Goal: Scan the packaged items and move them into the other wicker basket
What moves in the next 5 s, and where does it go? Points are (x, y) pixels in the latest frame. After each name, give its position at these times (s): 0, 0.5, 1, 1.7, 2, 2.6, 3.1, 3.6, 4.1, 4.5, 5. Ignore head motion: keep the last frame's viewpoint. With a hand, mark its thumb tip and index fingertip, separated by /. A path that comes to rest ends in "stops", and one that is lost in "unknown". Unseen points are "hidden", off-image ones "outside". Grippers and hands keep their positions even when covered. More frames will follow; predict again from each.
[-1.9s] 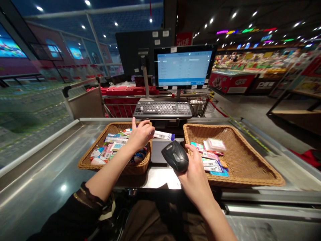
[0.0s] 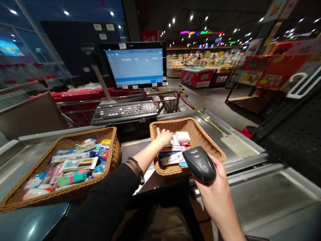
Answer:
black handheld barcode scanner: (200, 165) (153, 161) (113, 167) (111, 166) (112, 165) (121, 163) (139, 158) (200, 159) (227, 169) (225, 168) (204, 165)
white pack with yellow and brown stripes: (80, 164) (80, 164) (93, 164) (94, 151) (105, 146) (118, 143) (131, 140) (167, 141) (177, 150) (176, 155) (175, 158)
left hand: (168, 141)/(171, 139) (105, 155)/(108, 149) (67, 175)/(79, 163) (75, 161)/(82, 150) (86, 156)/(90, 147) (102, 152)/(105, 143) (117, 147)/(122, 139) (156, 145)/(160, 138) (173, 159)/(172, 154) (170, 163)/(174, 157) (161, 148)/(162, 145)
right hand: (195, 169)/(200, 159) (149, 169)/(151, 158) (115, 176)/(112, 168) (114, 174)/(112, 165) (115, 174)/(114, 163) (123, 172)/(123, 161) (140, 167)/(140, 156) (193, 164)/(200, 153) (219, 171)/(225, 162) (217, 170)/(224, 162) (196, 169)/(205, 158)

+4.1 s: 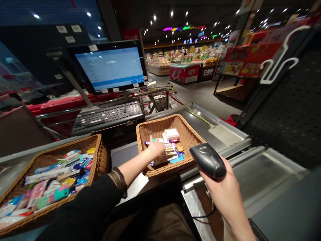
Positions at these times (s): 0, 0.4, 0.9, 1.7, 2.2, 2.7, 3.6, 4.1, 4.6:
black handheld barcode scanner: (208, 161) (206, 160) (186, 160) (119, 172) (97, 178) (82, 184) (134, 163) (193, 159) (205, 159)
white pack with yellow and brown stripes: (167, 149) (167, 153) (162, 159) stops
long white packet with purple ends: (48, 175) (48, 175) (48, 175) (58, 176) (58, 170) (65, 168) (108, 152) (160, 144) (160, 143)
left hand: (163, 158)/(162, 153) (161, 162)/(164, 156) (148, 149)/(149, 146) (52, 181)/(60, 173) (53, 174)/(60, 167) (65, 171)/(71, 165) (105, 153)/(109, 150) (157, 144)/(157, 144) (160, 153)/(162, 151)
right hand: (200, 164)/(207, 154) (198, 164)/(206, 155) (178, 166)/(187, 153) (116, 182)/(119, 164) (98, 188)/(95, 177) (88, 192)/(84, 183) (132, 173)/(135, 157) (185, 165)/(194, 154) (198, 163)/(206, 154)

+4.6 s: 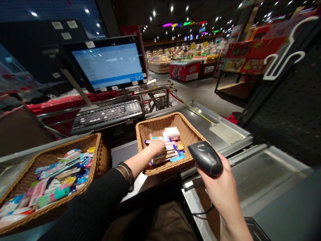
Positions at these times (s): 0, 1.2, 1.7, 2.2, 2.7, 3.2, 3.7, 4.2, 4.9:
black handheld barcode scanner: (206, 158) (120, 166) (103, 175) (102, 172) (100, 176) (104, 174) (163, 157) (207, 157) (206, 157)
teal pack with colored stripes: (59, 167) (64, 166) (68, 164) (84, 156) (96, 158) (97, 157) (132, 142) (161, 137) (163, 141)
left hand: (160, 152)/(162, 149) (65, 169)/(71, 161) (60, 175)/(65, 167) (72, 165)/(78, 156) (82, 165)/(90, 156) (84, 163)/(92, 154) (118, 147)/(124, 140) (153, 141)/(154, 137) (158, 149)/(157, 144)
right hand: (198, 161)/(206, 153) (117, 176)/(120, 159) (104, 184)/(102, 168) (103, 181)/(103, 169) (106, 186)/(101, 174) (110, 183)/(105, 172) (157, 166)/(162, 149) (199, 162)/(206, 153) (199, 161)/(206, 152)

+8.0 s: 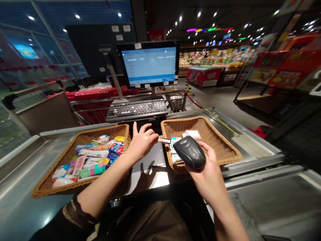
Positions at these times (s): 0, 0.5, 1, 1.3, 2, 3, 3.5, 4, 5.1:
black handheld barcode scanner: (190, 153) (226, 159) (230, 161) (227, 161) (206, 159) (157, 166) (156, 165) (152, 165) (191, 164)
slim dark stick pack with barcode label: (161, 140) (184, 139) (186, 141) (186, 143) hidden hidden hidden hidden hidden
slim blue and red pack: hidden hidden hidden hidden (115, 152) (115, 152) (114, 148) (124, 144) (175, 134)
left hand: (155, 140)/(158, 140) (180, 140)/(180, 141) (182, 145)/(182, 144) (181, 146)/(182, 145) (163, 140)/(164, 138) (110, 152)/(122, 146) (109, 150)/(115, 148) (113, 147)/(121, 141) (167, 136)/(169, 133)
right hand: (185, 160)/(188, 150) (221, 164)/(224, 154) (228, 166)/(229, 156) (225, 166)/(227, 155) (204, 166)/(205, 153) (163, 173)/(156, 162) (161, 173)/(156, 162) (158, 170)/(152, 160) (191, 169)/(191, 152)

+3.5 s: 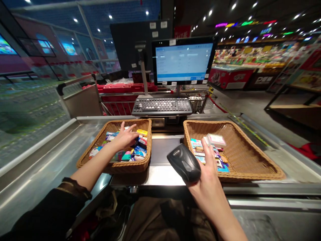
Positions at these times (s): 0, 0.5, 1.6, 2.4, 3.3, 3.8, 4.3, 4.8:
black handheld barcode scanner: (184, 163) (180, 161) (222, 169) (253, 173) (231, 171) (208, 169) (208, 166) (189, 162)
slim blue and red pack: (140, 139) (154, 137) (202, 135) (202, 138) (198, 139) stops
long white packet with purple ends: (121, 139) (121, 139) (121, 139) (121, 139) (121, 139) (124, 143) (129, 137) (169, 138)
left hand: (134, 140)/(139, 138) (142, 137)/(148, 133) (192, 135)/(194, 133) (198, 137)/(198, 138) (163, 139)/(164, 138) (116, 143)/(121, 142) (121, 136)/(125, 134) (156, 137)/(160, 137)
right hand: (189, 171)/(183, 159) (186, 167)/(180, 157) (222, 174)/(223, 157) (250, 175)/(251, 162) (226, 174)/(225, 163) (202, 173)/(211, 152) (203, 170)/(204, 158) (196, 169)/(189, 151)

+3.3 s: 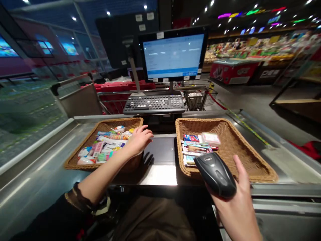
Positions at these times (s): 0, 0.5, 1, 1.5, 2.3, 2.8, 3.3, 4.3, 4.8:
black handheld barcode scanner: (215, 175) (189, 172) (191, 169) (172, 164) (175, 166) (248, 184) (286, 201) (217, 168) (157, 163)
long white packet with purple ends: (111, 141) (114, 143) (117, 137) (154, 139) (158, 138) (198, 136) (202, 139) (191, 144) (191, 144)
left hand: (151, 139)/(153, 138) (106, 143)/(112, 142) (110, 136)/(115, 134) (143, 138)/(148, 137) (146, 137)/(151, 137) (180, 135)/(182, 135) (193, 139)/(193, 140) (154, 137)/(157, 135) (111, 143)/(115, 145)
right hand: (209, 178)/(211, 165) (183, 176)/(195, 154) (185, 174)/(188, 160) (178, 172)/(173, 153) (181, 174)/(177, 154) (241, 188)/(245, 174) (278, 201)/(274, 189) (207, 174)/(211, 158) (159, 170)/(156, 156)

